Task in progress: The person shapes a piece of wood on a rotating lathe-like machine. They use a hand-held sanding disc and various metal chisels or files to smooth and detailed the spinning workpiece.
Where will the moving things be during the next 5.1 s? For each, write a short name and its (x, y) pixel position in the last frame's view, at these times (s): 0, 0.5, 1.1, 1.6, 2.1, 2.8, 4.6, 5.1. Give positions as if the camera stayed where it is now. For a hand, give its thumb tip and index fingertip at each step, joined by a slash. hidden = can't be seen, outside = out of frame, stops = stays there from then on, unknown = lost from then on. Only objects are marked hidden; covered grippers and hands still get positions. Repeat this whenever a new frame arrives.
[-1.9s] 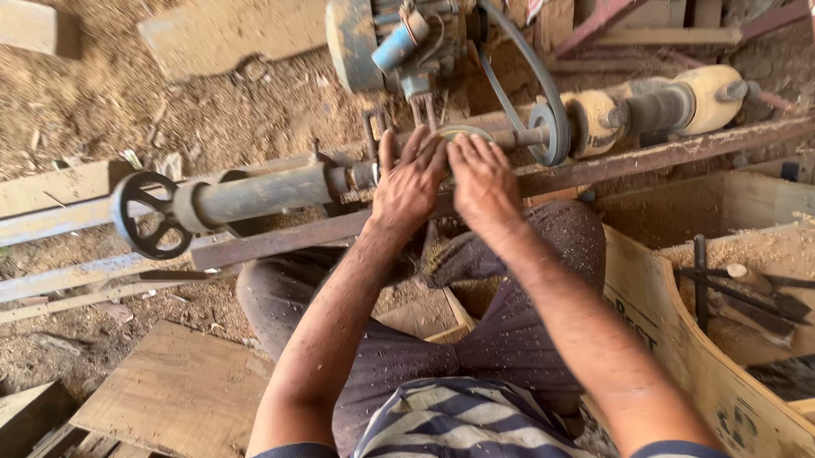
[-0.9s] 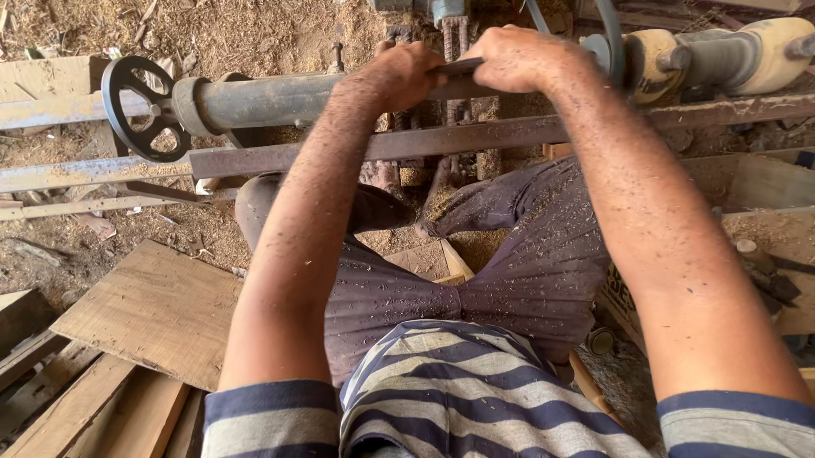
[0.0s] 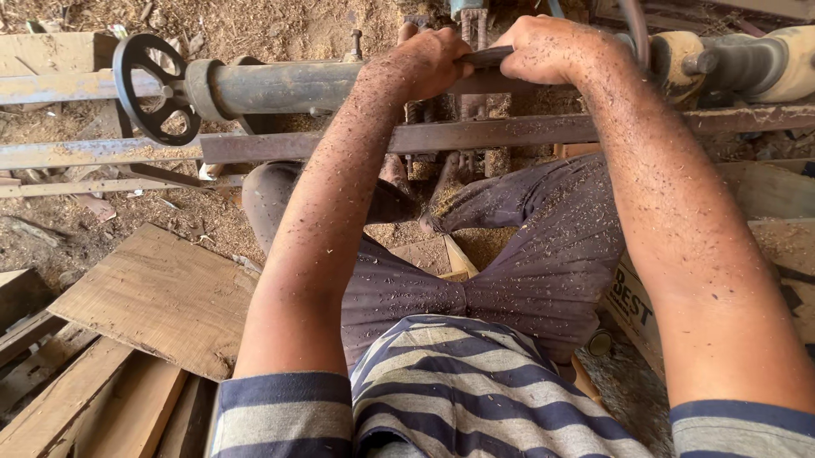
round sanding disc with yellow label: (486, 57) (490, 61) (507, 61) (497, 55) (487, 61) (488, 60) hidden hidden
left hand: (474, 63)/(469, 67) (479, 73)/(481, 62) (339, 69)/(305, 41) (342, 67)/(317, 44) (351, 61)/(320, 39) (344, 68)/(320, 45) unknown
right hand: (514, 70)/(500, 72) (519, 64)/(514, 55) (535, 78)/(487, 66) (518, 73)/(471, 55) (506, 71)/(466, 57) (500, 71)/(465, 59) unknown

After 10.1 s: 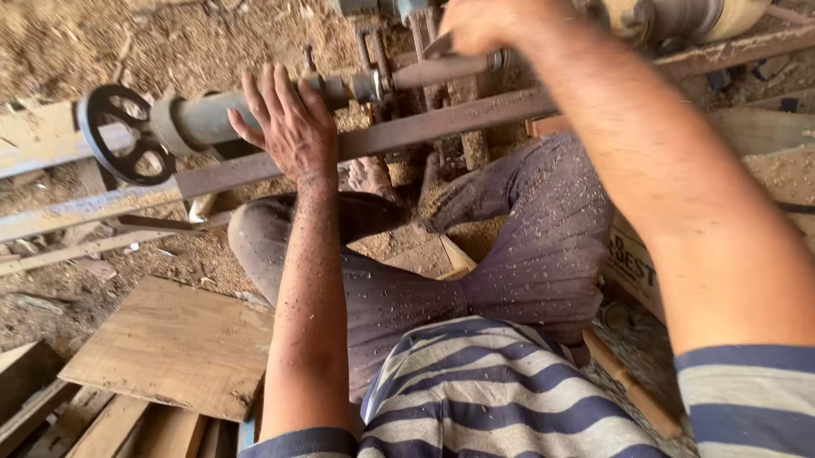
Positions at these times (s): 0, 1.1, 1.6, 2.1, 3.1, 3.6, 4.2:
round sanding disc with yellow label: (441, 46) (437, 55) (414, 67) outside (774, 218) (726, 253) (726, 253)
left hand: (301, 82)/(275, 69) (304, 83)/(276, 68) (303, 84)/(277, 68) (298, 79)/(274, 62) (466, 79)/(436, 41) (474, 78)/(448, 54) (453, 81)/(429, 52)
right hand: (450, 47)/(448, 57) (439, 64)/(454, 60) (447, 76)/(450, 75) (491, 10)/outside (787, 217)/(766, 207) (646, 225)/(644, 210) (648, 236)/(650, 220)

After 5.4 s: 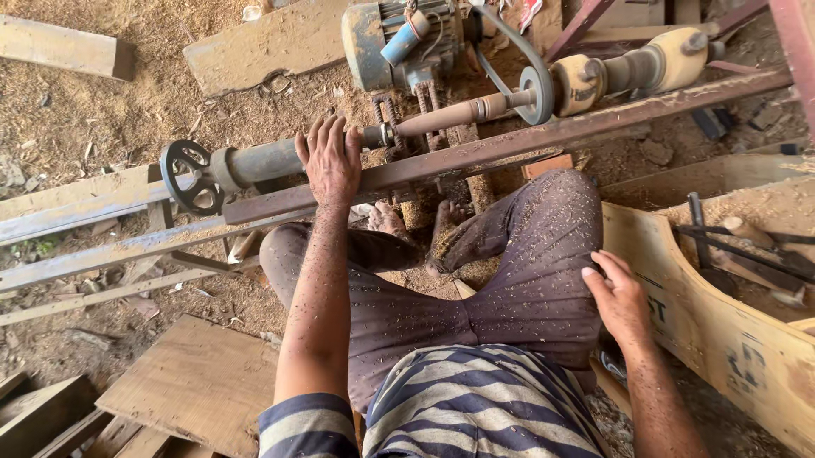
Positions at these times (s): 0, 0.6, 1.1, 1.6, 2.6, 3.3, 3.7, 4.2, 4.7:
left hand: (353, 130)/(339, 117) (390, 139)/(371, 107) (391, 150)/(385, 121) (392, 155)/(391, 132) (397, 149)/(389, 129) (398, 153)/(388, 134) (403, 156)/(394, 134) stops

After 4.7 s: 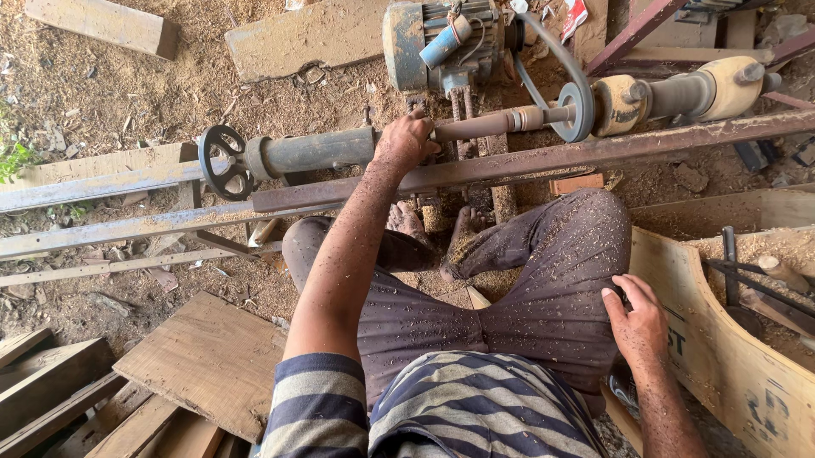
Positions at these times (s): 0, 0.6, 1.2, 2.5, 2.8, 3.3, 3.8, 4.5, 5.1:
long flat metal chisel: (764, 291) (764, 291) (764, 291) hidden hidden hidden hidden hidden (689, 273)
left hand: (437, 153)/(428, 135) (437, 152)/(430, 129) (443, 153)/(431, 131) (424, 180)/(423, 162) (415, 167)/(415, 156) (372, 202)/(370, 190) (386, 207)/(382, 195) (414, 212)/(411, 198) (432, 216)/(431, 202)
right hand: (606, 291)/(616, 277) (608, 291)/(617, 276) (606, 290)/(614, 278) (627, 284)/(627, 280) (741, 275)/(733, 266) (797, 260)/outside (777, 271)/outside outside (710, 264)/(687, 256)

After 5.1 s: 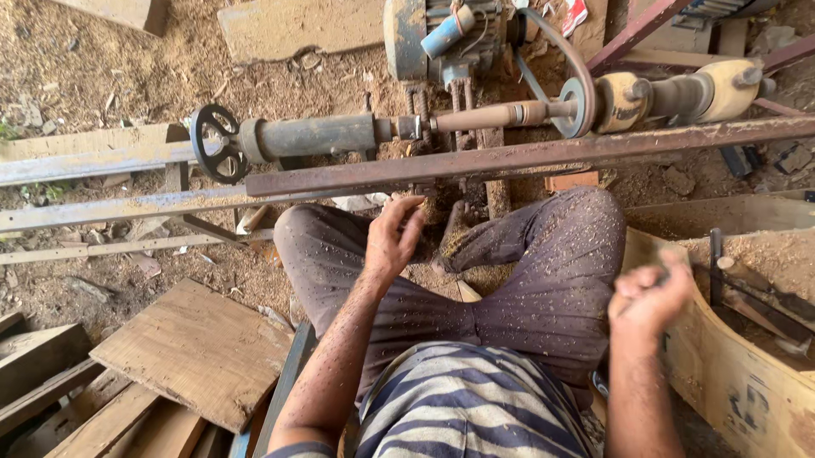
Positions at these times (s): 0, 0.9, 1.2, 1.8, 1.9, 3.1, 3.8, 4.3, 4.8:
long flat metal chisel: (663, 276) (433, 154) (440, 158) (432, 153) (433, 153) (562, 227) (553, 227) (544, 229) (535, 237)
left hand: (421, 212)/(421, 199) (440, 186)/(454, 197) (448, 187)/(462, 201) (436, 187)/(449, 197) (437, 185)/(450, 195) (442, 141)/(433, 104) (447, 142)/(437, 122) (451, 142)/(440, 121) (455, 141)/(441, 120)
right hand: (682, 267)/(661, 259) (451, 219)/(442, 213) (460, 221)/(454, 211) (446, 217)/(436, 210) (447, 215)/(437, 208) (560, 268)/(544, 261) (555, 262)/(539, 260) (549, 266)/(534, 262) (541, 274)/(527, 271)

